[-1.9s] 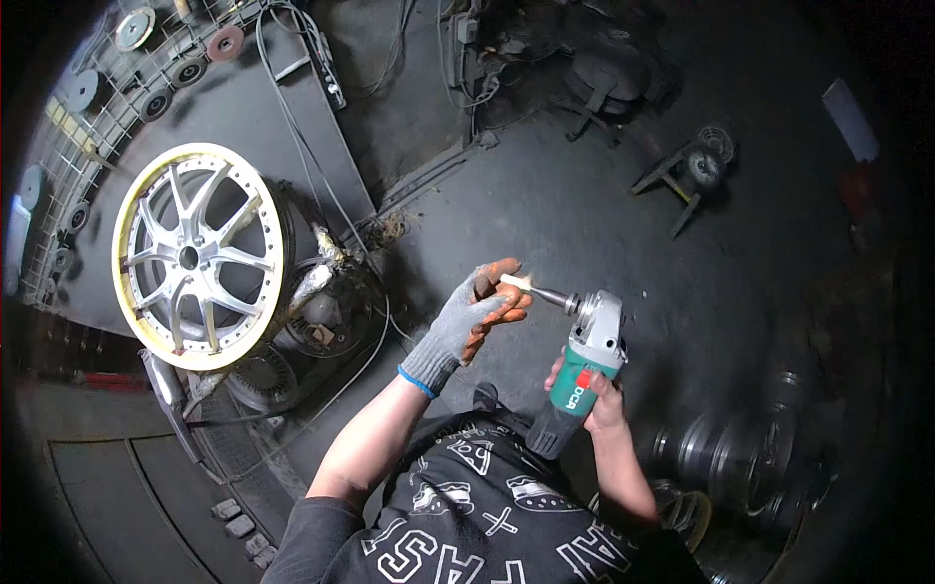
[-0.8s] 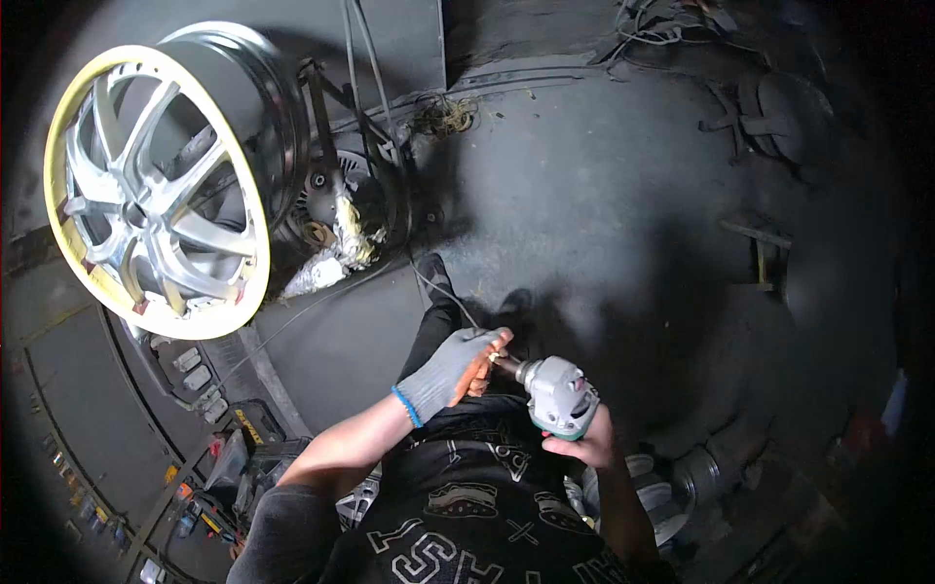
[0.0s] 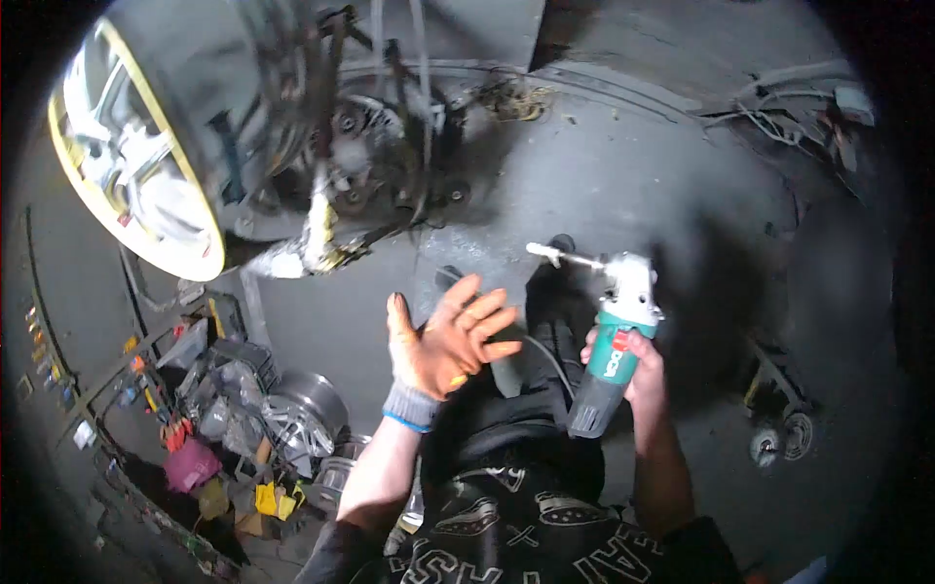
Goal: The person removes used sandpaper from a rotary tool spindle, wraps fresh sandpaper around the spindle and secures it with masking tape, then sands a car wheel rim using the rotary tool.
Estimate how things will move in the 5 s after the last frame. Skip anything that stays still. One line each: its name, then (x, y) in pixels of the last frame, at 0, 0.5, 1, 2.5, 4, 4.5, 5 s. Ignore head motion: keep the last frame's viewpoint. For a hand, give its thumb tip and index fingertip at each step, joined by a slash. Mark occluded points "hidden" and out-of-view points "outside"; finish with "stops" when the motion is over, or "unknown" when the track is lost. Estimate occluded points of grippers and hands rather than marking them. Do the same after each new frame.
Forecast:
green and silver angle grinder: (618, 339) (516, 401) (497, 425) (504, 301) (498, 280) (501, 274) (450, 296)
small worn sandpaper strip: (554, 257) (454, 311) (405, 362) (432, 276) (440, 253) (455, 252) (434, 291)
pale yellow masking tape strip: (538, 250) (438, 302) (391, 354) hidden (437, 252) (452, 236) (428, 247)
left hand: (393, 298)/(478, 280) (317, 363)/(402, 356) (391, 382)/(397, 345) (416, 276)/(415, 273) (444, 272)/(445, 264) (442, 263)/(446, 261) (424, 287)/(434, 278)
right hand: (635, 333)/(597, 322) (533, 417)/(505, 371) (521, 444)/(482, 399) (508, 314)/(493, 299) (507, 279)/(485, 274) (511, 275)/(488, 267) (456, 318)/(466, 292)

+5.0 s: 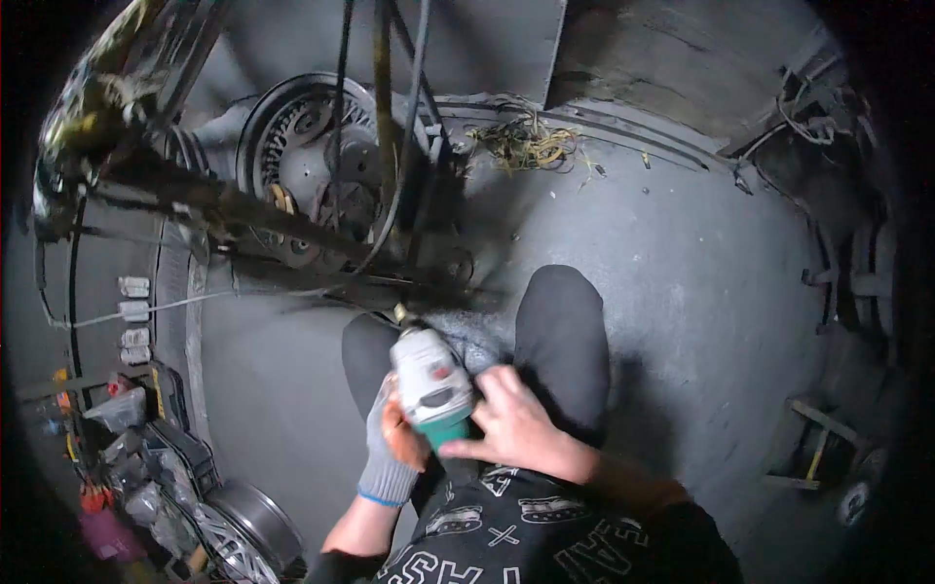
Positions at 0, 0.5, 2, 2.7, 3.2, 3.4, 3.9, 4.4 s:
green and silver angle grinder: (440, 409) (375, 485) (350, 470) (336, 454) (407, 453) (411, 458) (397, 473) (402, 472)
small worn sandpaper strip: (409, 398) (378, 453) (352, 438) hidden hidden hidden hidden hidden
pale yellow masking tape strip: (400, 312) (335, 397) (333, 363) (284, 382) (363, 385) (383, 416) stops
left hand: (388, 388)/(409, 372) (344, 457)/(366, 446) (361, 433)/(343, 404) (301, 475)/(330, 402) (431, 476)/(388, 422) (430, 479)/(394, 438) (363, 423)/(371, 410) (362, 413)/(368, 402)
right hand: (450, 450)/(472, 400) (453, 232)/(460, 227) (369, 433)/(349, 428) (510, 104)/(516, 83) (380, 407)/(378, 395) (394, 431)/(390, 422) (387, 433)/(396, 421) (396, 422)/(395, 421)

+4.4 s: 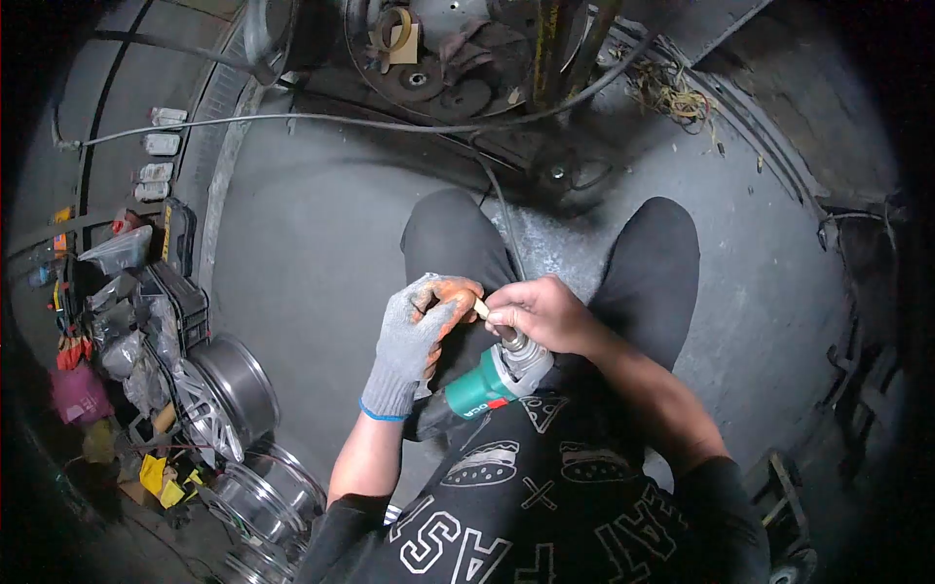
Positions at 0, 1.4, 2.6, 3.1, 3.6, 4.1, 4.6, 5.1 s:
pale yellow masking tape strip: (481, 308) (481, 318) hidden (489, 314) (490, 319) stops
left hand: (465, 297)/(472, 285) (470, 321)/(479, 305) (487, 319)/(476, 312) (481, 317)/(482, 301) (481, 318)/(487, 307) (473, 330)/(484, 304) (469, 325)/(475, 305) (480, 315)/(486, 298)
right hand: (493, 320)/(487, 317) (503, 332)/(498, 320) (502, 330)/(498, 320) (501, 318)/(506, 309) (507, 296)/(509, 294) (516, 281)/(515, 278) (511, 328)/(500, 319) (505, 336)/(504, 325)

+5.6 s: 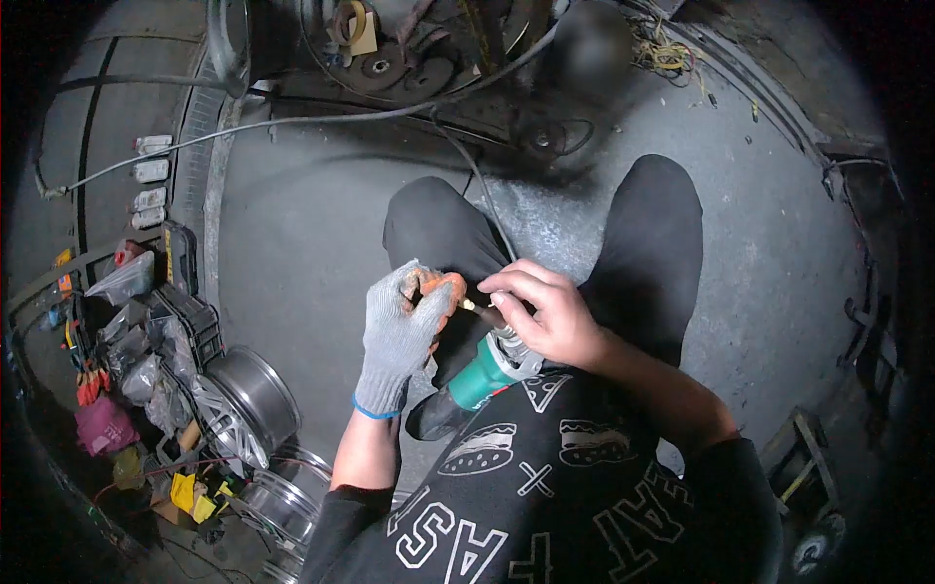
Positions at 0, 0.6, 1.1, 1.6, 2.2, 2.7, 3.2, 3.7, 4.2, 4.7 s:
left hand: (449, 287)/(445, 289) (454, 304)/(457, 287) (446, 301)/(456, 280) (465, 317)/(455, 299) (487, 318)/(492, 307) (493, 323)/(485, 315) (493, 321)/(492, 312) (486, 324)/(480, 313) (487, 319)/(485, 307) (494, 317)/(497, 301)
right hand: (497, 302)/(491, 288) (483, 319)/(484, 305) (487, 317)/(480, 301) (487, 313)/(477, 301) (492, 296)/(485, 287) (482, 307)/(475, 300) (485, 275)/(483, 269) (475, 306)/(476, 300) (482, 292)/(477, 281) (461, 276)/(460, 277)

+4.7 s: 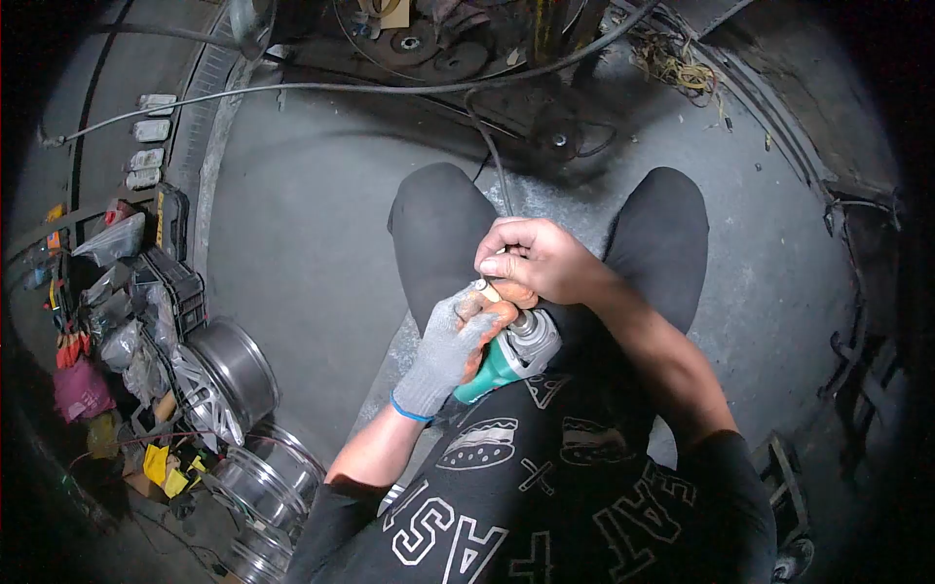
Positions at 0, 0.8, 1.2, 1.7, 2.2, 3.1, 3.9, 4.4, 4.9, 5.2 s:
pale yellow masking tape strip: (488, 288) (485, 265) (487, 261) (490, 257) (495, 249) (503, 234) (511, 223) (514, 220) (520, 208) (479, 271)
left hand: (511, 312)/(514, 296) (514, 303)/(506, 287) (518, 312)/(512, 293) (510, 314)/(507, 286) (522, 321)/(514, 294) (511, 333)/(520, 300) (516, 327)/(514, 299) (518, 327)/(513, 300) (515, 324)/(523, 301) (510, 323)/(517, 303)
right hand: (482, 266)/(479, 267) (489, 245)/(488, 244) (487, 233)/(483, 233) (492, 217)/(487, 219) (502, 195)/(495, 197) (513, 155)/(502, 161) (540, 139)/(526, 148) (544, 141)/(532, 148) (559, 125)/(546, 132) (524, 245)/(511, 236)

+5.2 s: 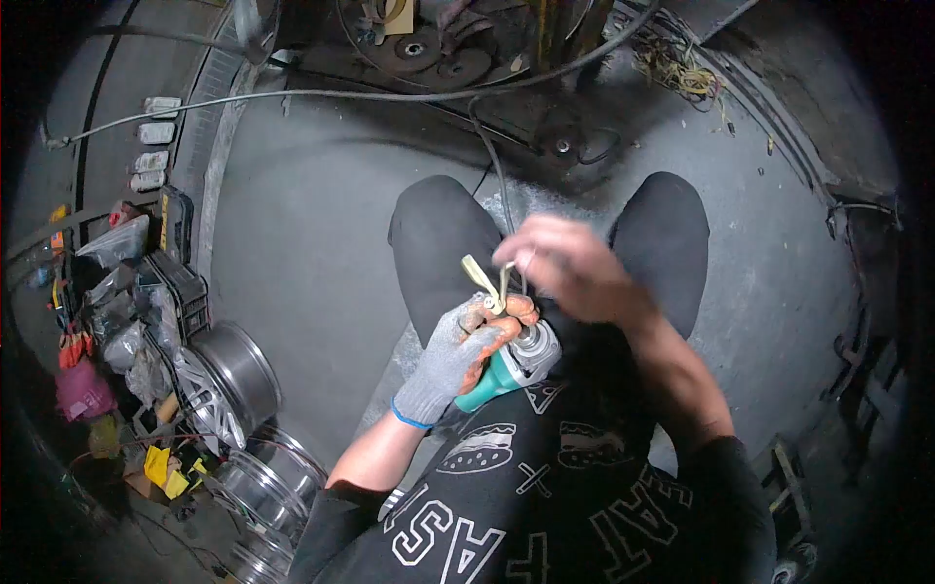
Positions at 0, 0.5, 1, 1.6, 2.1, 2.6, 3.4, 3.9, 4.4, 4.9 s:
green and silver angle grinder: (495, 375) (492, 374) (490, 376) (497, 380) (487, 378) (461, 391) (499, 370) (479, 385) stops
pale yellow masking tape strip: (482, 277) (459, 294) (445, 293) (426, 182) (616, 184) (670, 130) hidden hidden hidden hidden
tan sandpaper sheet: (399, 18) (399, 18) (399, 18) (399, 18) (399, 18) (399, 18) (397, 14) outside outside (520, 0)
left hand: (513, 329)/(520, 310) (506, 333)/(500, 301) (500, 332)/(499, 298) (523, 341)/(520, 337) (491, 332)/(495, 323) (473, 349)/(471, 334) (513, 389)/(491, 359) (368, 274)/(361, 246) (410, 15)/outside (485, 68)/(502, 34)
right hand: (527, 252)/(514, 242) (474, 314)/(467, 302) (457, 311)/(455, 307) (426, 231)/(426, 233) (621, 191)/(612, 179) (671, 132)/(671, 122) (391, 46)/(399, 37) outside (613, 27)/outside outside

